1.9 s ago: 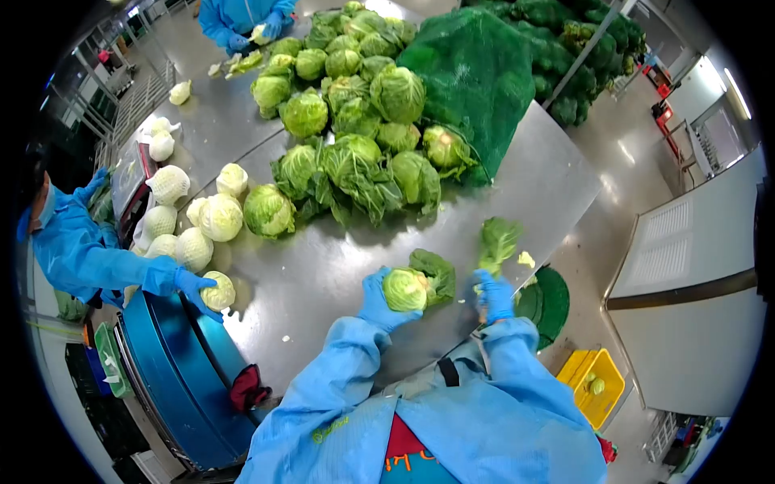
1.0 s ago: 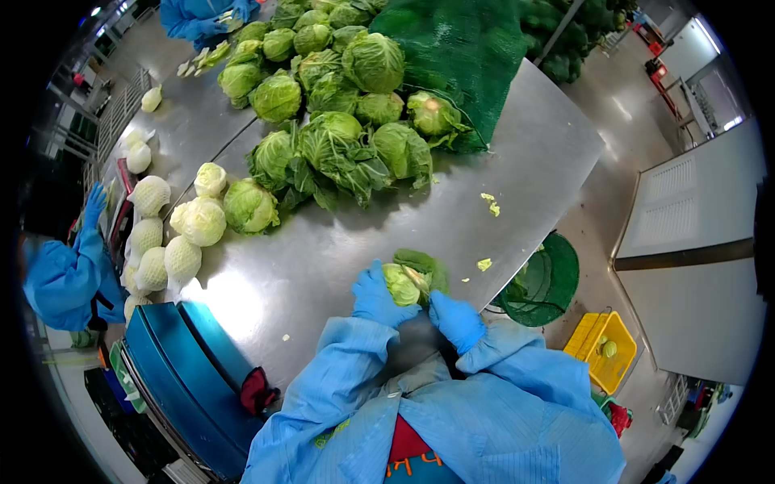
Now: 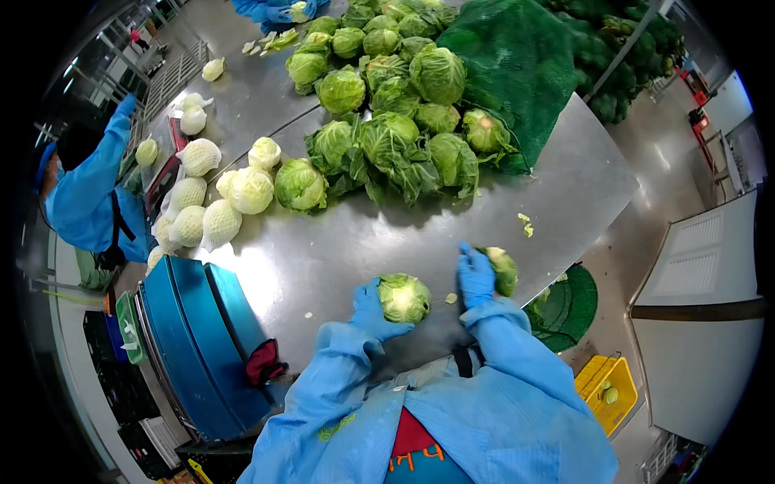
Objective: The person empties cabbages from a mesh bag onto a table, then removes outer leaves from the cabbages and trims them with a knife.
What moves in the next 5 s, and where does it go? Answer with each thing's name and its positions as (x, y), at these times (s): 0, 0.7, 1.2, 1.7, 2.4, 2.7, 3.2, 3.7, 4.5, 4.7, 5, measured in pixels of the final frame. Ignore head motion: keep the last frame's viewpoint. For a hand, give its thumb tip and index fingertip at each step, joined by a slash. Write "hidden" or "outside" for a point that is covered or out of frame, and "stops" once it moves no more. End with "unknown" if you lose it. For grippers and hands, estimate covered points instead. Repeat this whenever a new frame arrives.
small cabbage head: (403, 299) (427, 286) (418, 295) (397, 301) (395, 308) (406, 295) (416, 300) (384, 300) (406, 299) (404, 293) (402, 288)
trimming knife: hidden hidden hidden hidden (406, 299) (409, 287) (422, 255) (463, 266) (527, 284) (481, 322) (406, 286)
broad green cabbage leaf: hidden hidden (455, 284) (536, 279) (531, 278) (531, 278) (531, 278) (554, 283) hidden hidden hidden
green cabbage leaf: hidden hidden hidden hidden hidden hidden (419, 271) (485, 269) hidden hidden hidden
left hand: (412, 325)/(382, 278) (434, 311)/(408, 263) (427, 322)/(398, 277) (407, 308)/(399, 276) (414, 329)/(378, 290) (421, 318)/(388, 280) (431, 319)/(399, 275) (394, 303)/(367, 278) (414, 327)/(397, 271) (419, 318)/(389, 270) (415, 312)/(387, 269)
right hand: (465, 257)/(466, 244) (443, 290)/(447, 264) (469, 271)/(471, 266) (520, 273)/(522, 260) (418, 317)/(425, 325) (417, 299)/(428, 306) (428, 269)/(442, 278) (505, 265)/(510, 252) (504, 289)/(513, 277) (486, 287)/(468, 304) (413, 299)/(426, 309)

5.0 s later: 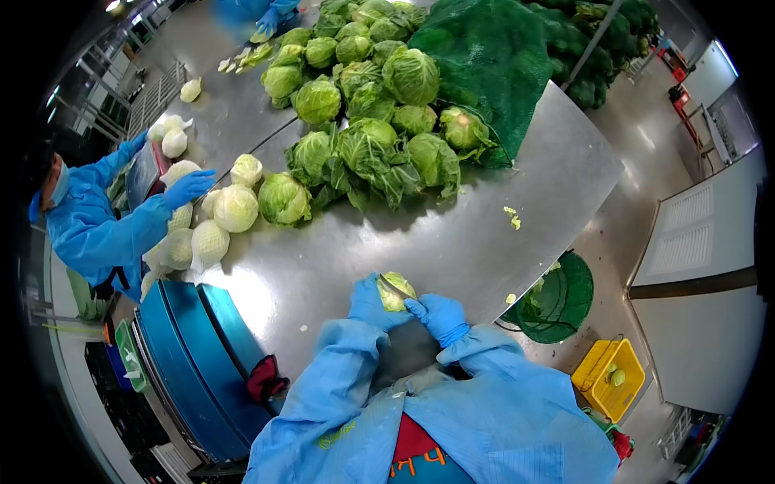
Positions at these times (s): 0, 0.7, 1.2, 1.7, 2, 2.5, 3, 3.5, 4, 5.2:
small cabbage head: (394, 293) (387, 299) (364, 298) (414, 300) (408, 289) (407, 282) (409, 279) (409, 282) (379, 304) (392, 300)
trimming knife: (397, 290) (390, 259) (551, 260) (435, 279) (423, 292) (409, 278) (404, 267) (419, 257) hidden (395, 301)
left hand: (408, 315)/(376, 275) (400, 318)/(372, 283) (360, 294)/(343, 275) (422, 325)/(399, 275) (432, 311)/(392, 270) (424, 302)/(388, 272) (423, 296)/(389, 271) (424, 303)/(386, 264) (403, 323)/(360, 286) (407, 315)/(373, 286)
right hand: (405, 303)/(419, 311) (396, 281)/(402, 267) (536, 274)/(548, 264) (437, 298)/(444, 302) (434, 310)/(439, 317) (419, 292)/(434, 300) (416, 279)/(429, 287) (420, 274)/(428, 267) (490, 270)/(493, 266) (407, 314)/(415, 321)

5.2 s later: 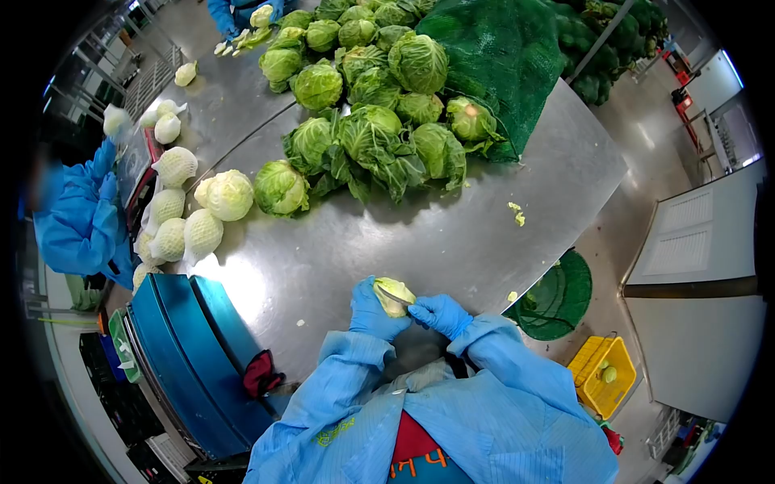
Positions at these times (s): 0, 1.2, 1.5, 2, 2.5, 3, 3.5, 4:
small cabbage head: (392, 296) (355, 297) (369, 295) (386, 282) (393, 274) (384, 280) stops
trimming knife: (396, 298) hidden hidden (390, 289) (391, 266) (387, 282) (375, 260) (384, 252)
pale curled cabbage leaf: hidden (438, 281) (492, 286) (498, 277) stops
left hand: (408, 312)/(373, 281) (362, 306)/(337, 277) (379, 327)/(359, 269) (402, 301)/(362, 259) (413, 289)/(369, 252) (402, 297)/(362, 264) (403, 292)/(361, 258) (406, 291)/(360, 256)
right hand: (408, 311)/(416, 318) (452, 268)/(452, 262) (503, 269)/(511, 260) (402, 308)/(414, 309) (405, 282)/(418, 283) (402, 295)/(418, 301) (388, 272)/(406, 283) (394, 268)/(411, 269)

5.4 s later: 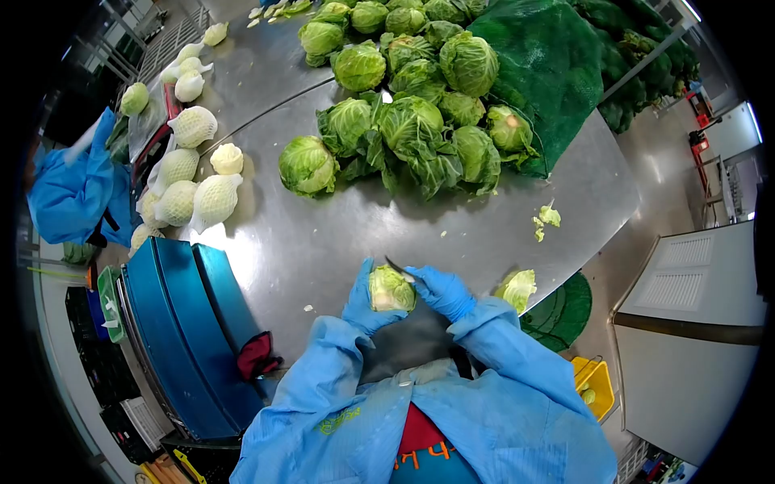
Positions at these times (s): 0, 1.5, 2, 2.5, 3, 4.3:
small cabbage head: (391, 289) (420, 300) (402, 302) (396, 299) (387, 306) (404, 282)
trimming knife: (401, 271) hidden (424, 266) (457, 268) (385, 269) (410, 287)
torn pale cabbage leaf: hidden (446, 260) (503, 223) stops
left hand: (403, 317)/(371, 261) (427, 322)/(408, 282) (412, 319)/(398, 280) (401, 321)/(387, 275) (402, 324)/(374, 280) (418, 303)/(382, 260)
right hand: (411, 284)/(411, 274) (474, 242)/(477, 236) (412, 292)/(411, 277) (444, 304)/(439, 294) (387, 286)/(389, 274) (422, 303)/(432, 311)

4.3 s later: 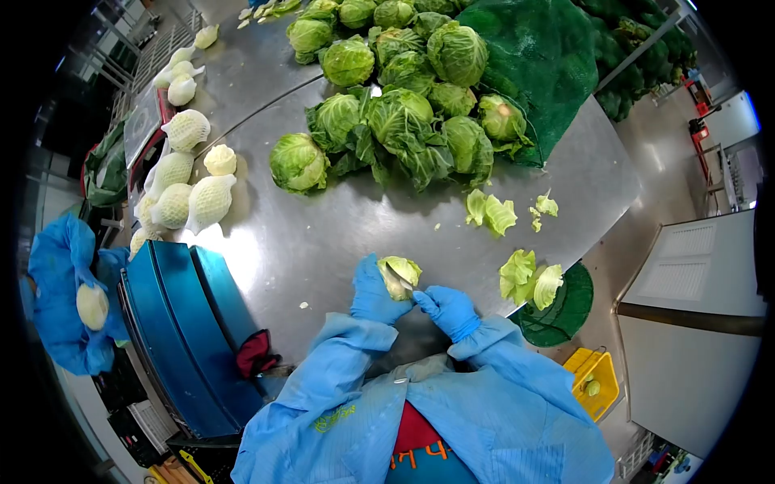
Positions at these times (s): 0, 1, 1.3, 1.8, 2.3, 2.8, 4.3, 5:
small cabbage head: (397, 277) (396, 268) (392, 270) (383, 286) (387, 289) (390, 285) (372, 290) (386, 283)
trimming knife: (403, 282) (392, 255) (379, 239) (401, 231) hidden hidden hidden (392, 291)
large pale cabbage leaf: hidden hidden hidden hidden hidden hidden (435, 264) (488, 258)
left hand: (412, 298)/(373, 255) (410, 287)/(372, 253) (412, 291)/(375, 251) (402, 308)/(365, 265) (399, 314)/(366, 263) (396, 310)/(362, 255) (391, 309)/(340, 267) (400, 298)/(369, 263)
right hand: (415, 297)/(426, 305) (402, 269)/(412, 268) (398, 267)/(397, 245) (398, 257)/(391, 258) (393, 272)/(393, 233) (400, 237)/(400, 222) (455, 248)/(459, 249) (405, 308)/(419, 309)

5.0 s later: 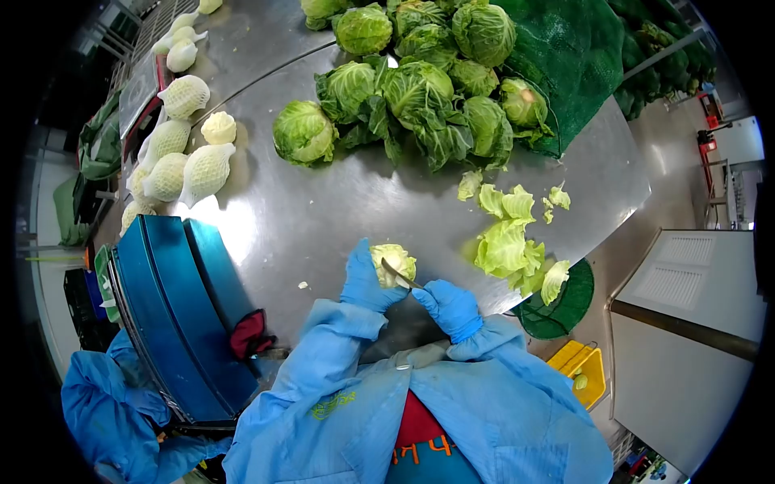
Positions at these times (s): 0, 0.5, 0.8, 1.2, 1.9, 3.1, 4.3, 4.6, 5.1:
small cabbage head: (392, 266) (404, 265) (391, 272) (390, 268) (391, 270) (367, 302) (379, 284) stops
trimming knife: (400, 276) (407, 221) (415, 254) (393, 262) (396, 242) (376, 252) (439, 240) (388, 250) (416, 256)
left hand: (408, 284)/(375, 244) (420, 277)/(384, 242) (412, 291)/(375, 254) (411, 285)/(373, 252) (411, 286)/(369, 250) (365, 322)/(349, 286) (387, 309)/(360, 256) (388, 311)/(361, 255) (395, 307)/(365, 261)
right hand: (413, 295)/(427, 296) (416, 238)/(433, 247) (422, 259)/(426, 275) (406, 272)/(416, 283) (400, 263)/(398, 244) (376, 286)/(370, 271) (417, 282)/(407, 271) (397, 280)/(387, 257) (409, 283)/(413, 282)

